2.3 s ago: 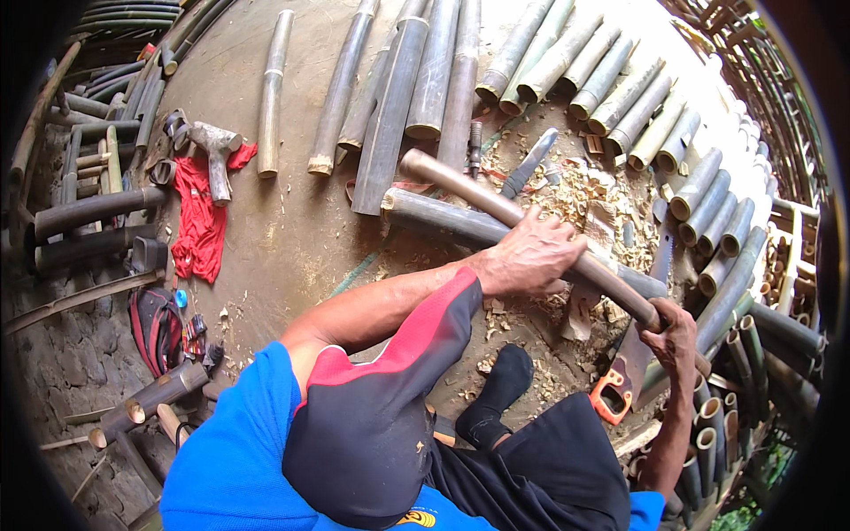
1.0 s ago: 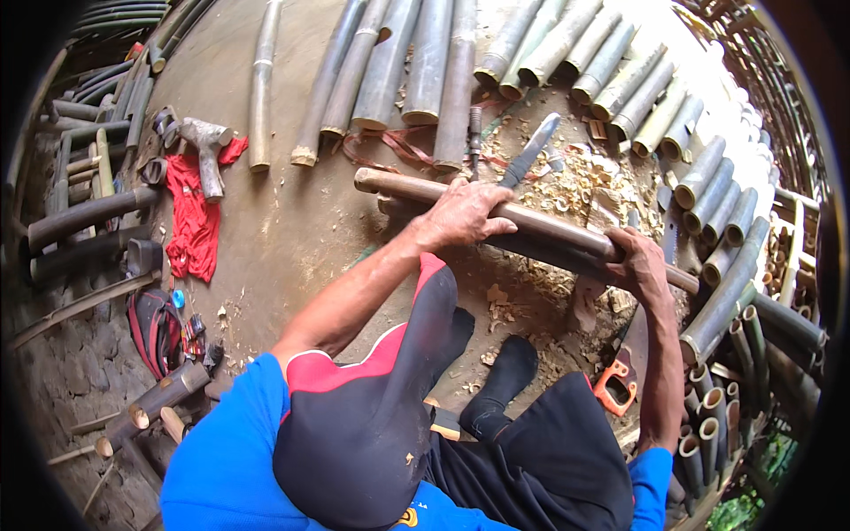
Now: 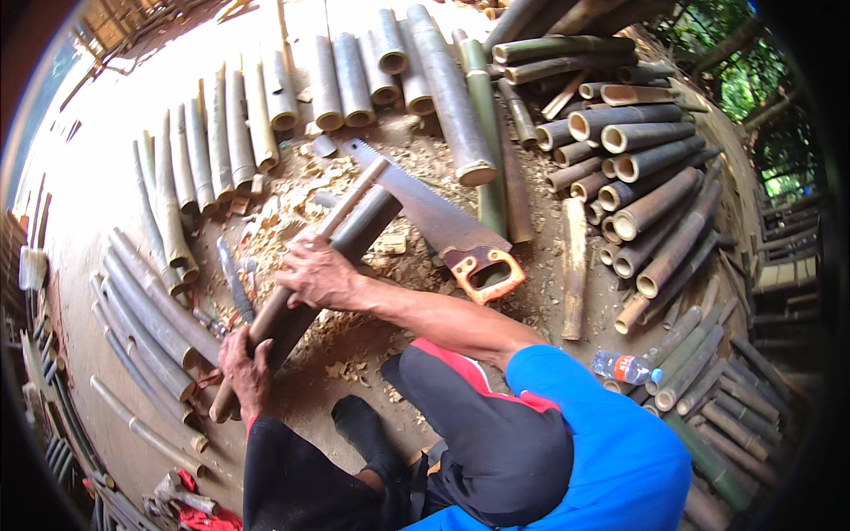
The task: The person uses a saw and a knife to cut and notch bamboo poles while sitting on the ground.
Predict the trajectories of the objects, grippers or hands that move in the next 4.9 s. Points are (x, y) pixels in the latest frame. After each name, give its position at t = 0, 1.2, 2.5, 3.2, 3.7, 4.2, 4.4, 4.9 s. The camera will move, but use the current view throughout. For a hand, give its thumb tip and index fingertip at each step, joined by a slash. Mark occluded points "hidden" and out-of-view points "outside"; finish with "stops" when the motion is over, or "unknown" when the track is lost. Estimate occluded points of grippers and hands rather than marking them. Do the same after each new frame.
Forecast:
thin brown bamboo strip: (303, 272) (321, 125) (316, 174) (313, 144) (315, 113) (266, 163) stops
long dark bamboo pole: (332, 262) (332, 262) (305, 366) (303, 325) stops
notched bamboo tube: (149, 332) (149, 332) (149, 332) (149, 332) (144, 328) (166, 320) (304, 339) (343, 366)
left hand: (264, 345)/(246, 327) (331, 312)/(346, 308) (297, 406)/(269, 370) (213, 364)/(184, 366) (196, 363)/(162, 372) (246, 432)/(215, 396) (309, 447)/(281, 405) (257, 466)/(247, 468)
right hand: (291, 306)/(279, 278) (322, 121)/(333, 100) (341, 168)/(349, 145) (368, 190)/(368, 184) (361, 142)/(361, 142) (334, 187)/(334, 175) (384, 184)/(349, 189) (394, 268)/(391, 259)

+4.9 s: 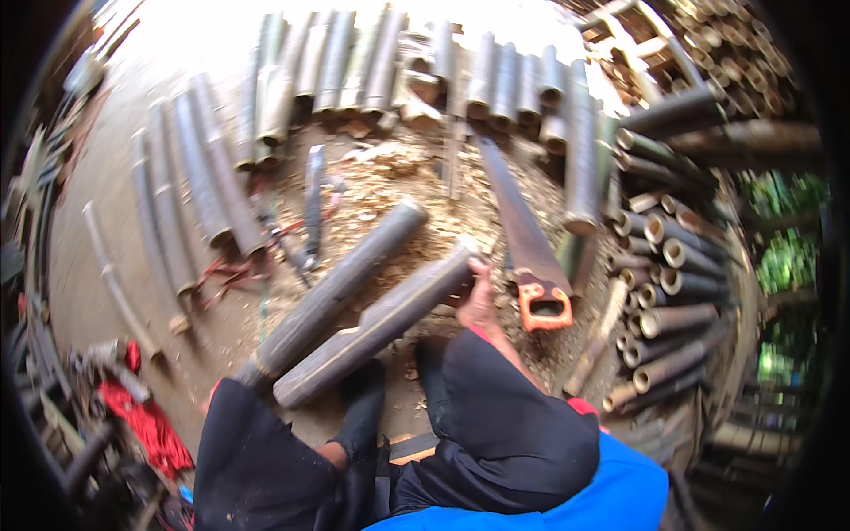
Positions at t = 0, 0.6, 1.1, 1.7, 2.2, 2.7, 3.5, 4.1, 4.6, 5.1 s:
notched bamboo tube: (379, 325) (358, 323) (361, 326) (354, 320) (344, 313) stops
hand saw with orange handle: (523, 239) (523, 239) (523, 239) (523, 239) (523, 239) (523, 239) (523, 239) (511, 232) (635, 273) (607, 274)
left hand: (218, 381)/(204, 377) (238, 354)/(232, 346) (253, 367)/(242, 356) (254, 368)/(239, 356) (263, 369)/(237, 355) (267, 365)/(237, 351) (252, 374)/(235, 361) (246, 374)/(225, 361) (247, 370)/(231, 356) (235, 369)/(227, 355)
right hand: (474, 262)/(467, 253) (439, 265)/(440, 263) (443, 258)/(437, 255) (448, 258)/(448, 246) (443, 255)/(445, 245) (446, 263)/(448, 250) (447, 272)/(445, 250) (522, 227)/(534, 226) (645, 267)/(650, 263) (630, 270)/(635, 267)

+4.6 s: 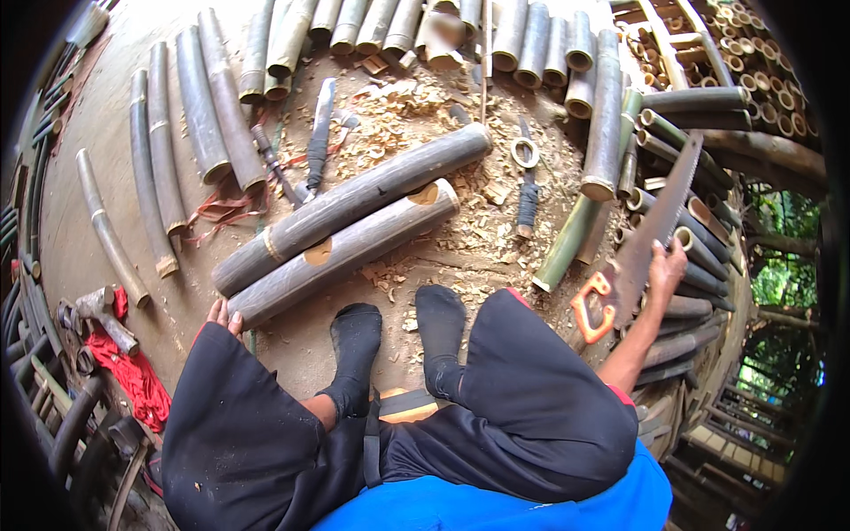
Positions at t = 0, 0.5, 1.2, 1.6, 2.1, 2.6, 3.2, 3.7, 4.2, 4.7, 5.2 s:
notched bamboo tube: (343, 254) (339, 252) (324, 231) (341, 239) (349, 256) (348, 259) (337, 259) stops
hand saw with orange handle: (644, 246) (611, 243) stops
curved dark-bladed knife: hidden hidden (508, 345) (460, 321) (365, 269) (368, 264) (362, 262) (337, 278) (338, 276) (507, 214) (475, 229)
left hand: (232, 315)/(216, 301) (220, 315)/(211, 300) (226, 300)/(221, 283) (239, 302)/(228, 289) (321, 303)/(269, 234) (320, 295)/(279, 221) (318, 296)/(278, 222) (308, 304)/(267, 230) unknown
right hand: (655, 242)/(660, 239) (635, 243)/(640, 241) (539, 324)/(549, 320) (493, 309)/(497, 305) (367, 269)/(361, 256) (372, 269)/(371, 264) (362, 268)/(373, 265) (343, 287)/(345, 280) (340, 280)/(349, 277) (505, 216)/(501, 213) (486, 237)/(482, 231)

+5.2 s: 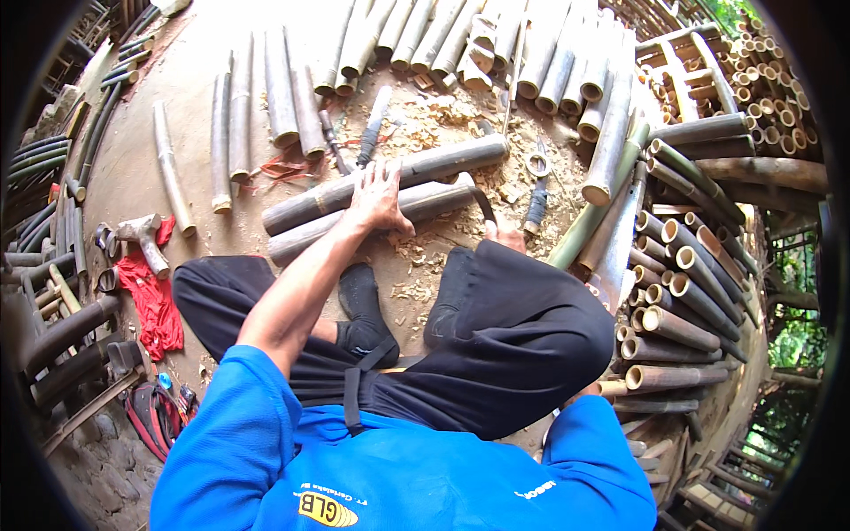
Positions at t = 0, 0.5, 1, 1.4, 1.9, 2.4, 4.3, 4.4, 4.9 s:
notched bamboo tube: (372, 219) (381, 220) (379, 217) (379, 215) (378, 215) (377, 214) (206, 219) (205, 217) (172, 305)
curved dark-bladed knife: (487, 215) (477, 200) (475, 196) (473, 199) (452, 205) (489, 202) (476, 212) stops
right hand: (497, 225)/(495, 223) (477, 211)/(476, 208) (476, 206)/(479, 204) (472, 212)/(475, 211) (451, 218)/(454, 213) (478, 220)/(485, 215) (507, 264)/(503, 261) (511, 264)/(507, 261) (583, 260)/(575, 247)

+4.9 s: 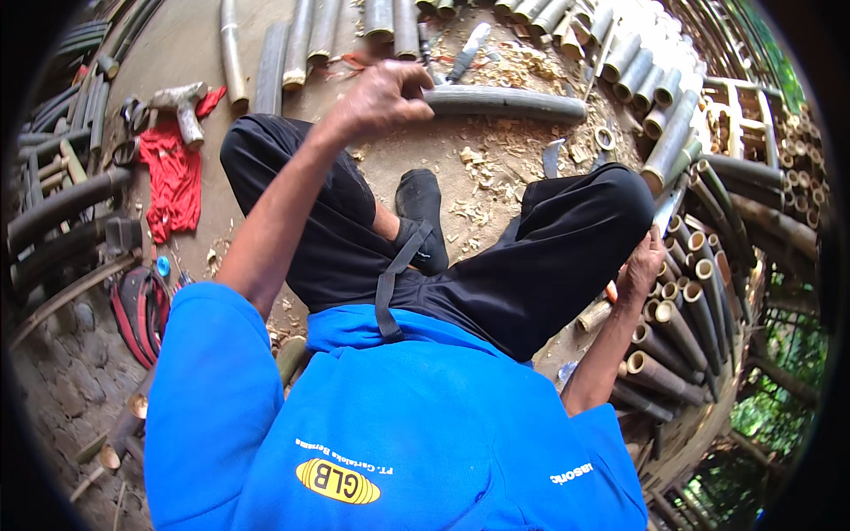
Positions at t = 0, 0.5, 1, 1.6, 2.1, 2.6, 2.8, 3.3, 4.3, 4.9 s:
left hand: (426, 110)/(427, 93) (404, 333)/(421, 324) (395, 298)/(392, 289) (333, 341)/(336, 327) (343, 353)/(339, 335) (345, 349)/(337, 342) (342, 348)/(334, 343) (369, 326)/(358, 321) (427, 303)/(429, 281) (415, 343)/(421, 326)
right hand: (642, 223)/(637, 211) (573, 297)/(569, 288) (432, 341)/(430, 329) (422, 348)/(432, 341) (426, 340)/(431, 332) (419, 338)/(424, 330) (418, 335)/(425, 326) (448, 306)/(445, 300) (462, 281)/(467, 279) (463, 348)/(471, 338)

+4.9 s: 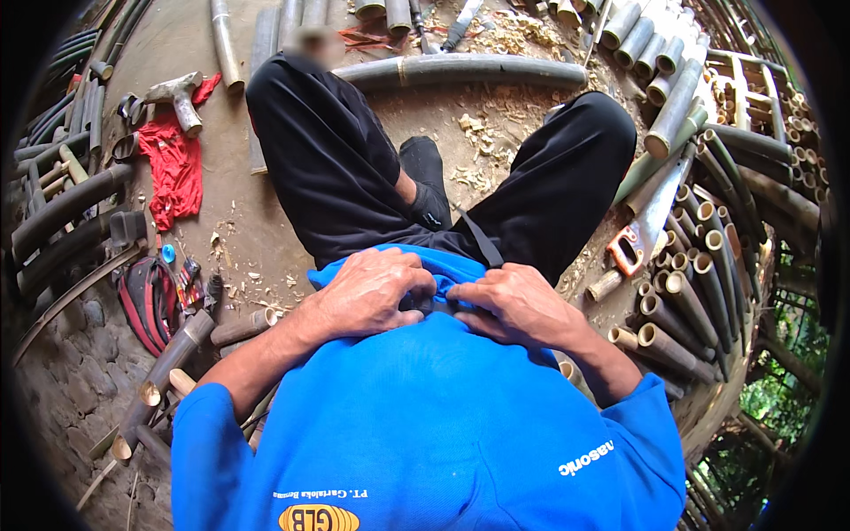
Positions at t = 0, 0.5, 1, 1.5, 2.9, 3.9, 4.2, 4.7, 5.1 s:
left hand: (417, 310)/(424, 292) (422, 283)/(424, 272) (417, 286)/(424, 269) (413, 294)/(412, 279) (423, 303)/(413, 278) (406, 301)/(405, 292) (404, 257)/(396, 260) (419, 279)/(414, 273) (422, 289)/(427, 262)
right hand: (467, 314)/(474, 303) (456, 293)/(459, 288) (454, 268)/(455, 263) (439, 310)/(449, 307) (443, 307)/(451, 300) (443, 308)/(452, 301) (438, 295)/(452, 285) (438, 299)/(450, 296) (445, 295)/(454, 291)

